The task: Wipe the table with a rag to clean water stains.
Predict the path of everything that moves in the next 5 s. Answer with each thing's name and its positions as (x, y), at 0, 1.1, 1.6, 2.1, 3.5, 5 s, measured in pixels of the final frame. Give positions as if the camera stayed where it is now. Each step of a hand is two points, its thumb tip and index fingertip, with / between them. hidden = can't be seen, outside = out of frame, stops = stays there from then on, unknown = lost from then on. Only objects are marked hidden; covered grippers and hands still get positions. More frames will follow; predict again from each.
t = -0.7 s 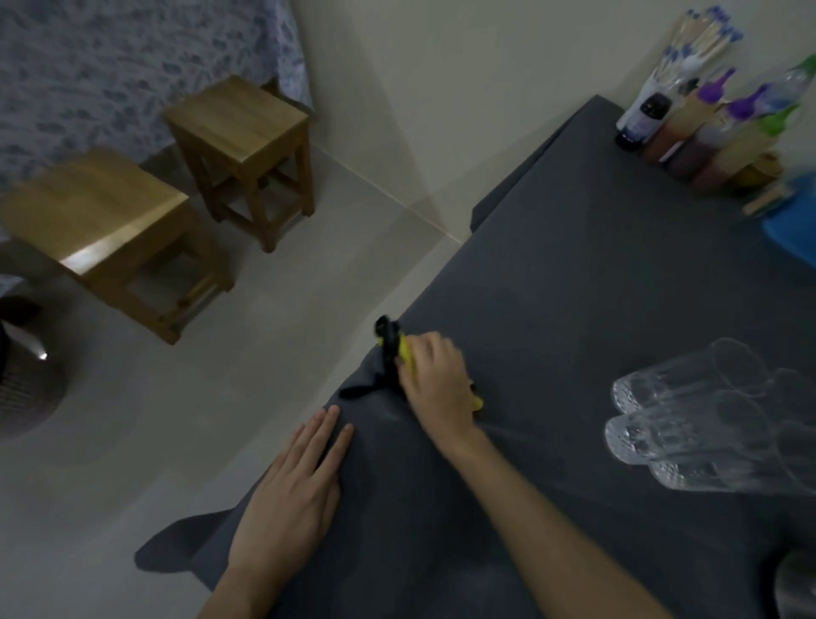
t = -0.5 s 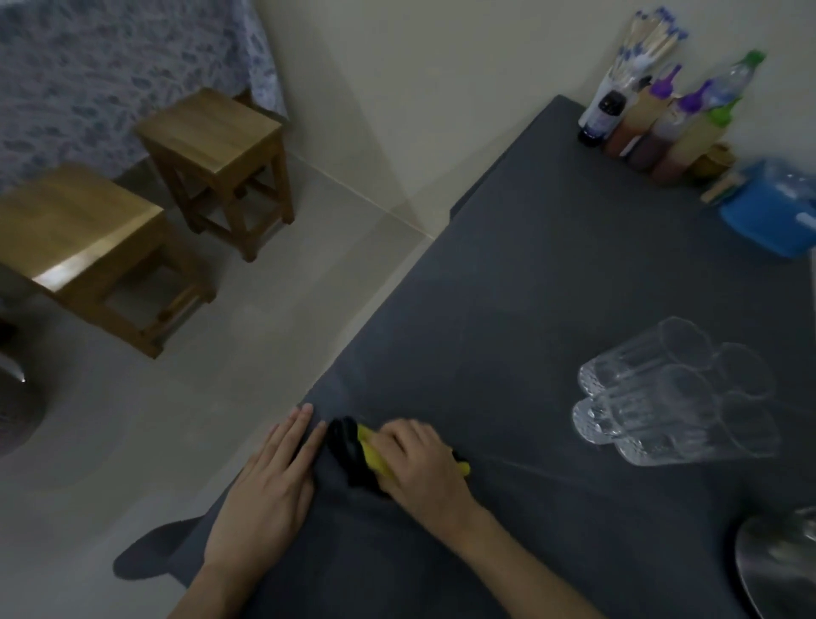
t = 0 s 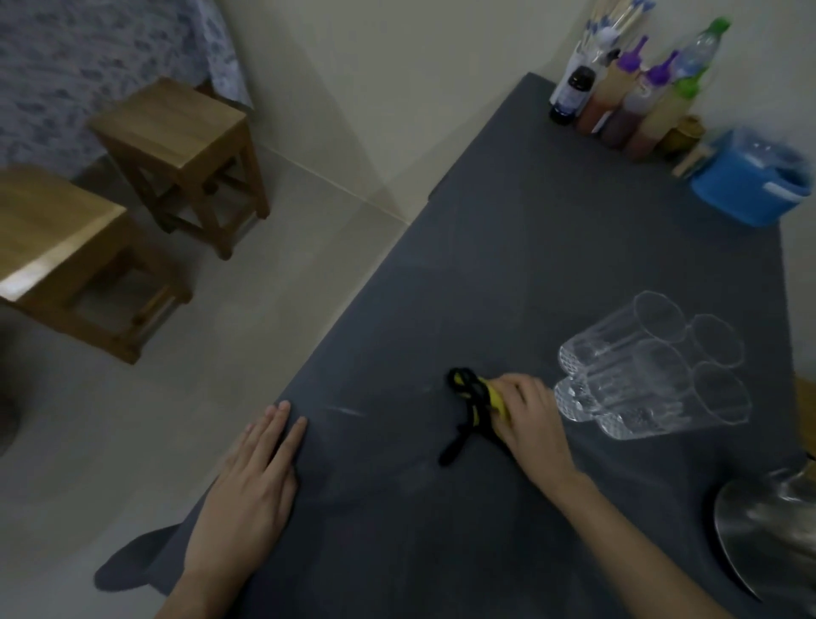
yellow and black rag: (485, 408) (471, 436) (472, 341) (417, 294) (408, 334) (347, 354)
right hand: (497, 409)/(492, 385) (475, 447)/(472, 403) (460, 323)/(470, 306) (402, 278)/(409, 275) (389, 331)/(393, 308) (341, 352)/(335, 336)

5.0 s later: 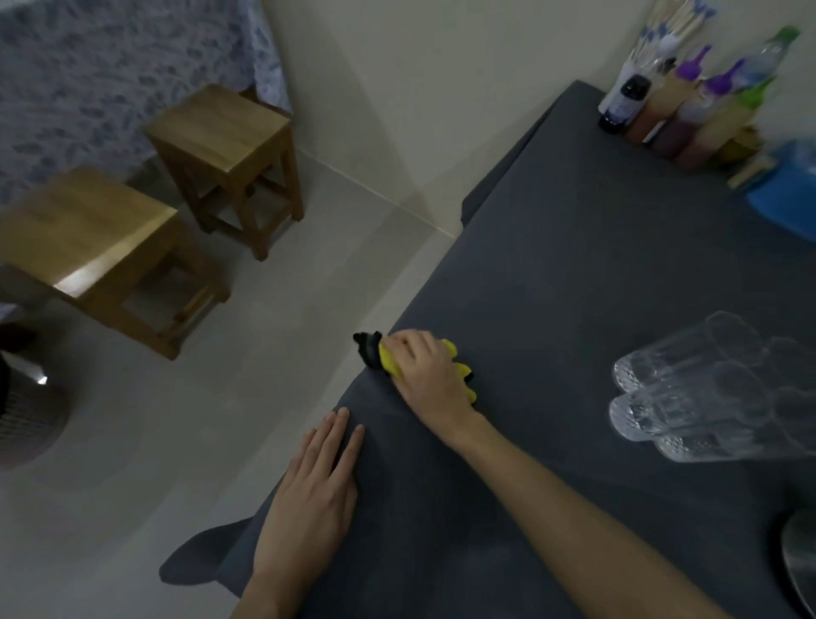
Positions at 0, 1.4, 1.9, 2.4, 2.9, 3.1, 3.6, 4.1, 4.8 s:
yellow and black rag: (403, 364) (426, 438) (536, 434) (490, 314) (440, 443) (491, 466) (446, 421) (522, 502) outside
left hand: (347, 481)/(357, 430) (352, 475)/(356, 428) (354, 473)/(354, 429) (350, 472)/(354, 426) (347, 478)/(354, 430) (349, 476)/(355, 430) (347, 475)/(354, 427) (348, 479)/(348, 431) (548, 589)/(536, 541)
right hand: (397, 361)/(391, 345) (424, 436)/(415, 417) (542, 427)/(533, 408) (484, 309)/(491, 296) (437, 443)/(430, 421) (498, 468)/(488, 449) (438, 423)/(441, 400) (517, 515)/(521, 484) outside

